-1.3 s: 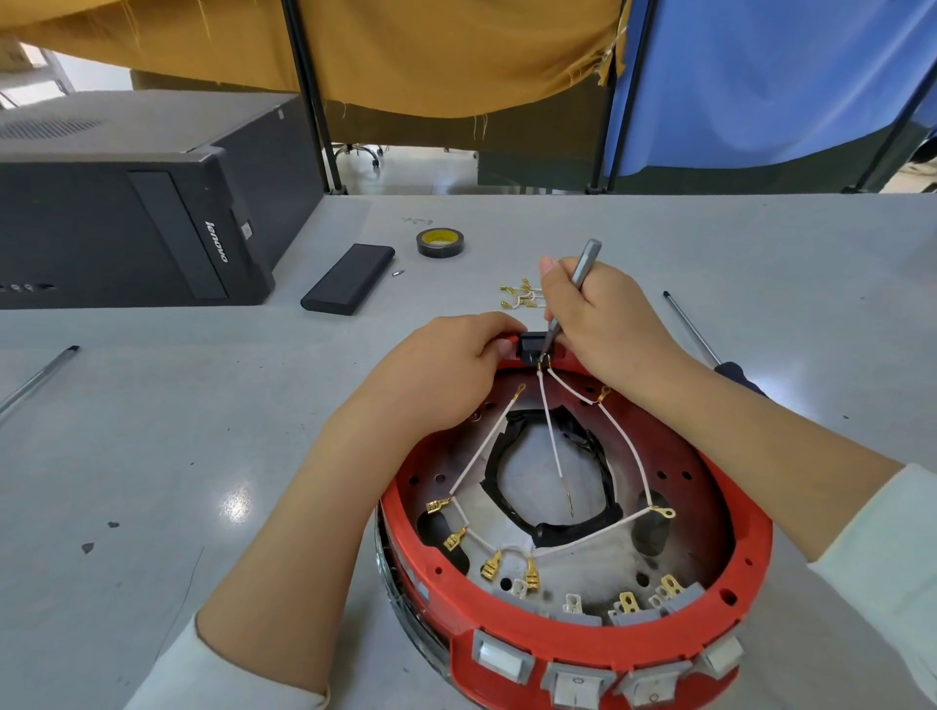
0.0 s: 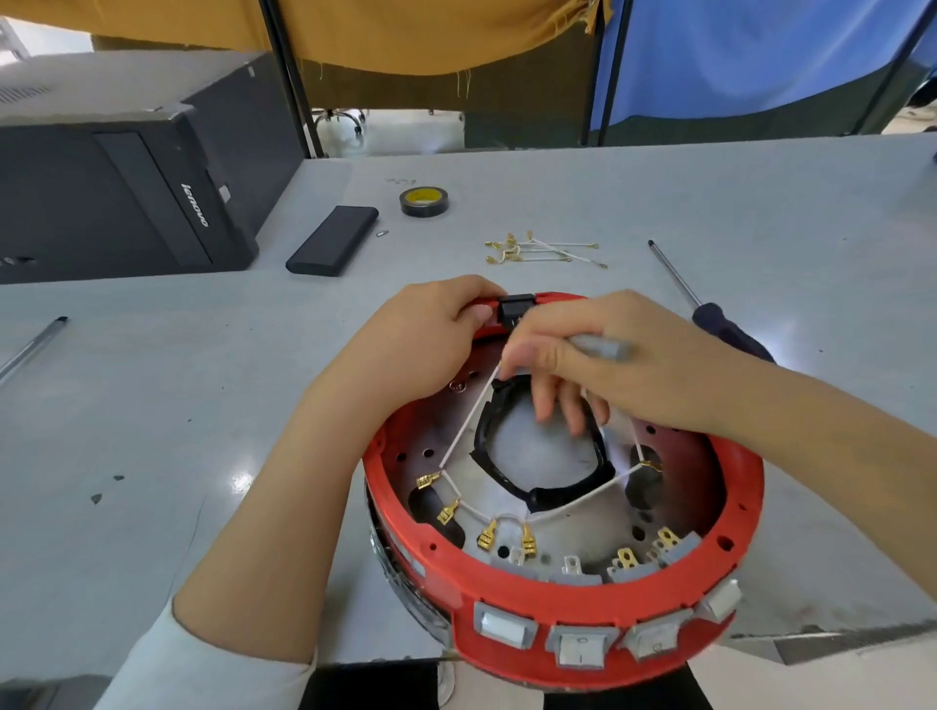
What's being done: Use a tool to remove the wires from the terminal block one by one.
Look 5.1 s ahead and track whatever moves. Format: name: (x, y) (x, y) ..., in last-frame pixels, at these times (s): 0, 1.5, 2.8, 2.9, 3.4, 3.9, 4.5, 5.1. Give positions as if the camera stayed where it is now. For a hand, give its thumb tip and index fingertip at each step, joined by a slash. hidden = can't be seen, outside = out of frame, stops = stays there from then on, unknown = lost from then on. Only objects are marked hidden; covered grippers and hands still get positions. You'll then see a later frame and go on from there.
silver precision screwdriver: (589, 347) (634, 233) (582, 225) (598, 229) (582, 239) (576, 247) (573, 247) (568, 233)
left hand: (483, 301)/(508, 294) (496, 300)/(528, 296) (491, 297)/(515, 293) (489, 297)/(509, 296) (512, 276)/(520, 306) (510, 278)/(531, 299) stops
right hand: (504, 343)/(499, 370) (555, 259)/(602, 228) (543, 170)/(527, 265) (555, 185)/(542, 269) (546, 198)/(554, 265) (529, 229)/(561, 268) (536, 213)/(566, 265) (542, 199)/(549, 256)

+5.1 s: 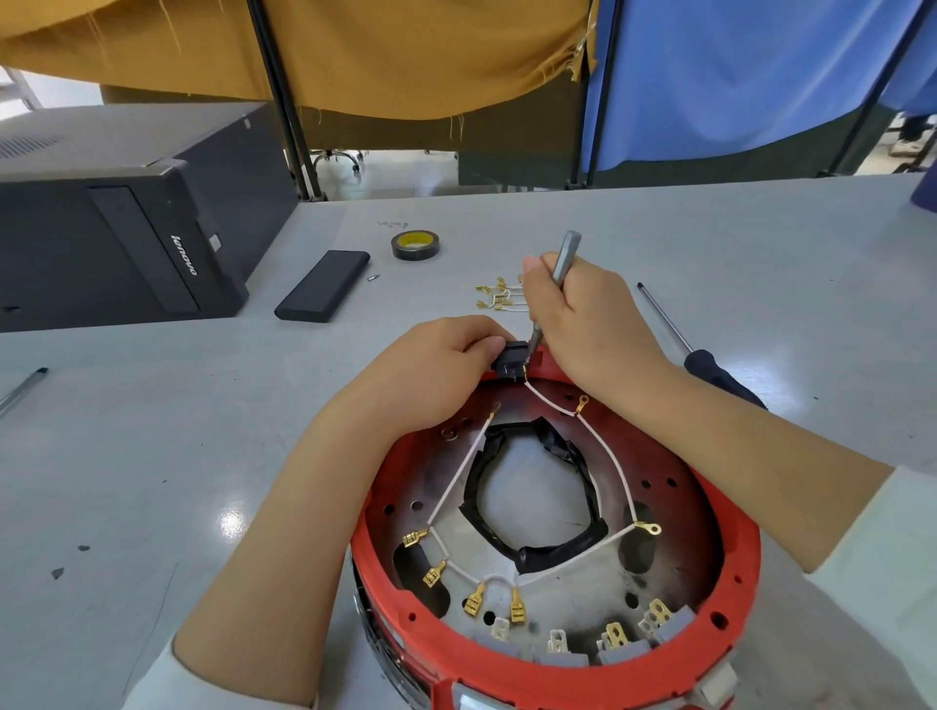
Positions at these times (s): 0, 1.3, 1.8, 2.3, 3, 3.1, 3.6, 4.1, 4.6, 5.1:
silver precision screwdriver: (553, 287) (549, 295) (553, 284) (541, 284) (594, 301) (587, 306) (574, 309) (578, 305) (581, 304) (555, 294)
right hand: (527, 254)/(536, 311) (518, 264)/(542, 317) (525, 257)/(545, 309) (511, 260)/(526, 313) (554, 290)/(592, 314) (552, 305)/(587, 318) (536, 299)/(561, 325) (549, 291)/(572, 320) (556, 296)/(577, 319) (532, 283)/(547, 327)

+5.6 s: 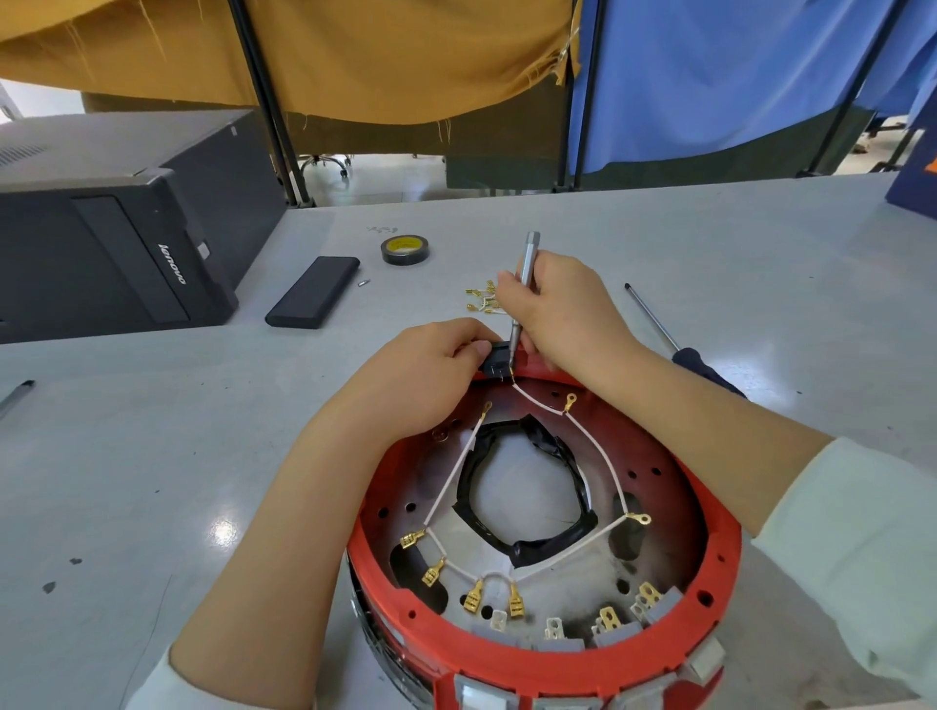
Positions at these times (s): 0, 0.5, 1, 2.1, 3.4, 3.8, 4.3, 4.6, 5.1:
silver precision screwdriver: (523, 293) (533, 278) (579, 358) (548, 379) (599, 411) (644, 275) (561, 301) (604, 270) (611, 285)
white wire harness with brass terminals: (521, 577) (521, 577) (521, 577) (531, 604) (559, 626) (534, 278) (494, 295) (518, 306) (515, 301)
right hand: (498, 271)/(518, 303) (513, 249)/(528, 288) (517, 358)/(529, 369) (534, 412)/(502, 379) (525, 427)/(520, 419) (606, 254)/(608, 242) (550, 289)/(550, 285) (593, 277)/(581, 247) (607, 297)/(580, 259)

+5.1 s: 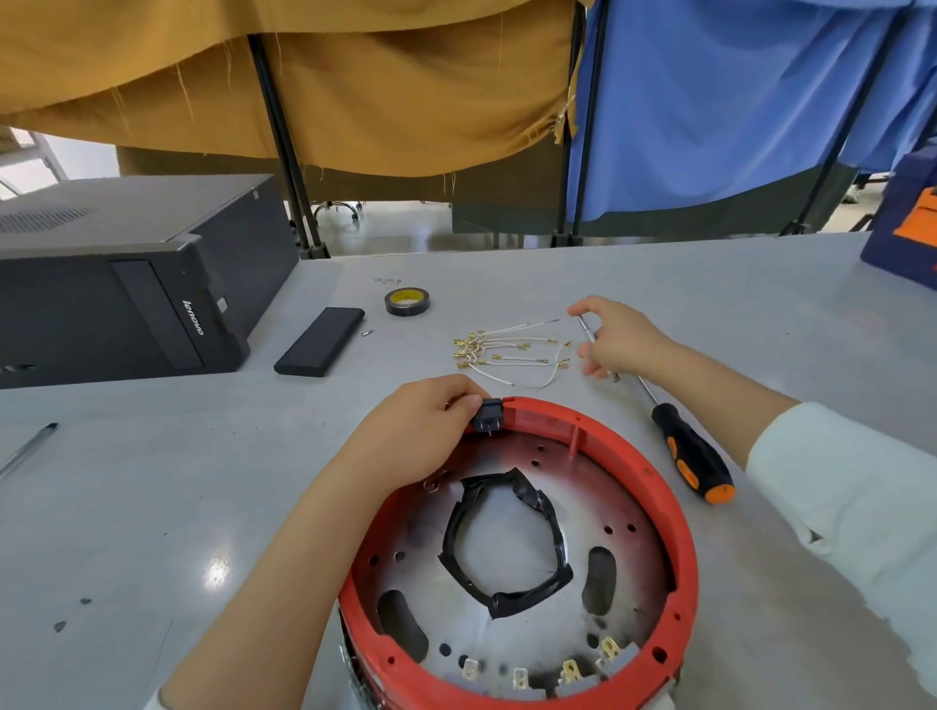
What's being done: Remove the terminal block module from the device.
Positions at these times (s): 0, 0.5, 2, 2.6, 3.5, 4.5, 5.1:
silver precision screwdriver: (594, 343) hidden (596, 407) stops
round red appliance base: (518, 559) (518, 559) (518, 559) (515, 567) (516, 568) (520, 574) (525, 577)
left hand: (471, 389)/(488, 408) (472, 389)/(486, 407) (445, 390)/(461, 405) (509, 416)/(490, 387) (510, 405)/(482, 390) (509, 414)/(475, 400) (509, 412)/(477, 395)
right hand: (591, 353)/(567, 317) (611, 383)/(602, 384) (459, 413)/(479, 387) (518, 414)/(525, 415) (522, 414)/(524, 407) (504, 416)/(500, 399) (506, 415)/(502, 406)

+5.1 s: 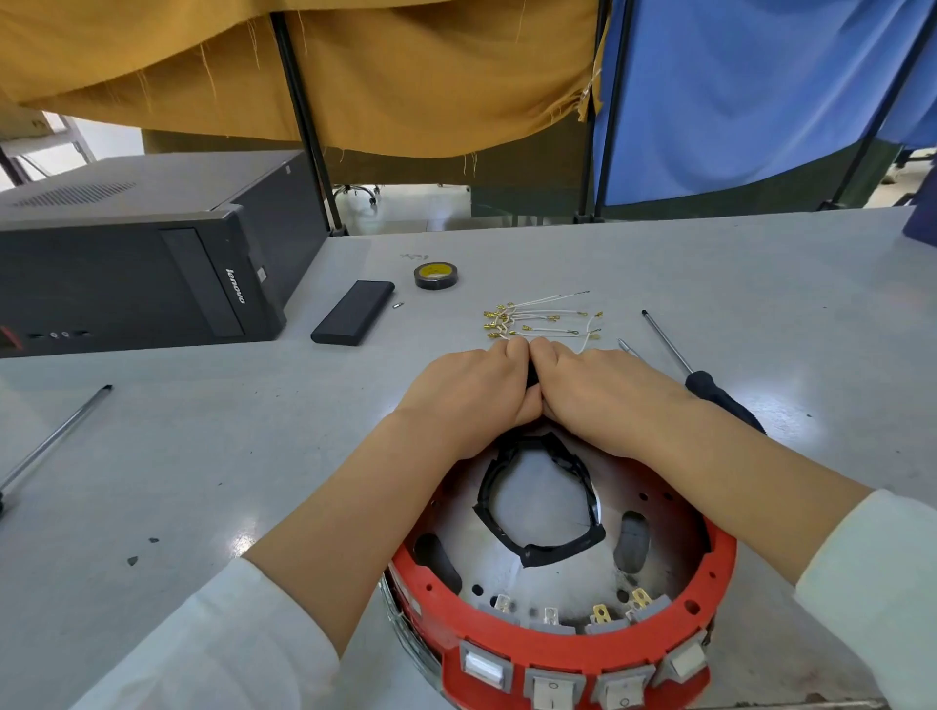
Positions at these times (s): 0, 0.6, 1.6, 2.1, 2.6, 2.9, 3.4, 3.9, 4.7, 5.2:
black terminal block: (531, 373) (515, 370) (537, 377) (537, 377) (538, 376) (525, 373) (514, 374) (513, 366) (547, 323) (478, 350)
left hand: (547, 374)/(514, 359) (525, 386)/(499, 382) (542, 383)/(534, 352) (545, 373)/(514, 365) (547, 372)/(520, 363) (517, 395)/(513, 361) (493, 378)/(515, 358) (495, 378)/(507, 369) stops
right hand: (542, 378)/(538, 369) (502, 389)/(532, 360) (544, 382)/(562, 374) (543, 379)/(568, 376) (542, 379)/(567, 377) (525, 399)/(523, 346) (496, 377)/(519, 356) (504, 359)/(531, 351) (542, 342)/(533, 306) (479, 355)/(470, 313)

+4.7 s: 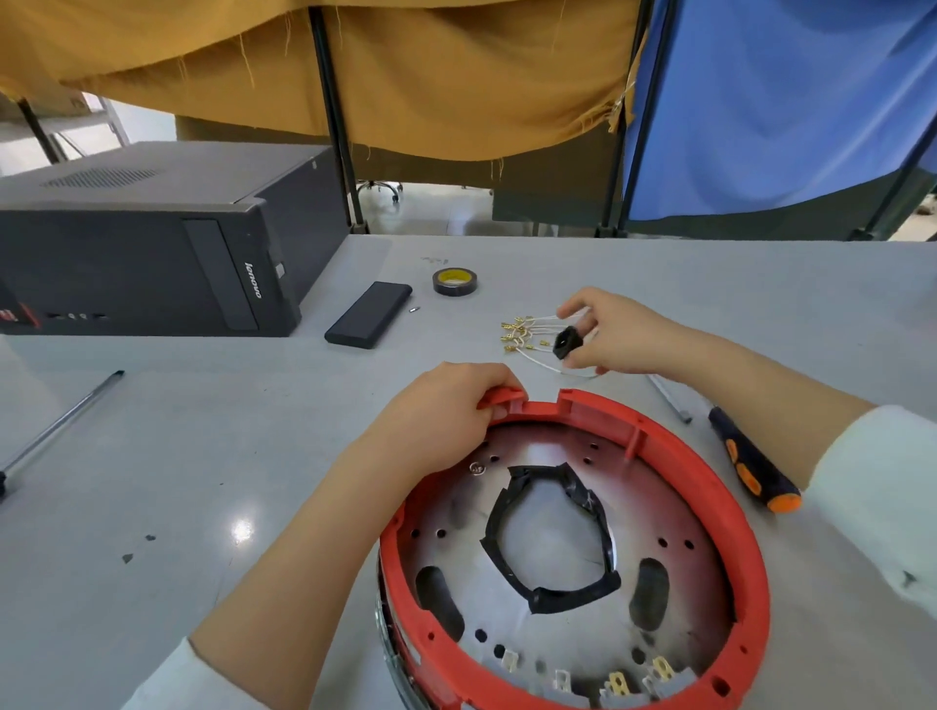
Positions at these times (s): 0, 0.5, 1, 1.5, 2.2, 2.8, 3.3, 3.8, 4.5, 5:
black terminal block: (567, 343) (493, 364) (493, 364) (493, 364) (493, 364) (493, 364) (493, 364) (493, 364) hidden hidden
round red appliance base: (571, 559) (571, 559) (549, 579) (577, 537) (592, 583) (584, 532) (603, 555) (606, 554) (590, 566) (594, 567)
left hand: (505, 403)/(527, 398) (503, 401)/(526, 394) (545, 414)/(536, 352) (469, 397)/(433, 382) (536, 385)/(514, 365) (559, 408)/(544, 357) (516, 390)/(509, 386) (507, 386)/(501, 371) (498, 401)/(494, 384) (485, 403)/(495, 387)
right hand: (560, 362)/(553, 323) (493, 369)/(487, 325) (516, 415)/(555, 417) (704, 442)/(707, 453) (617, 411)/(606, 408) (573, 360)/(576, 371) (559, 387)/(547, 375) (549, 386)/(541, 377) (526, 404)/(507, 364) (527, 405)/(511, 368)

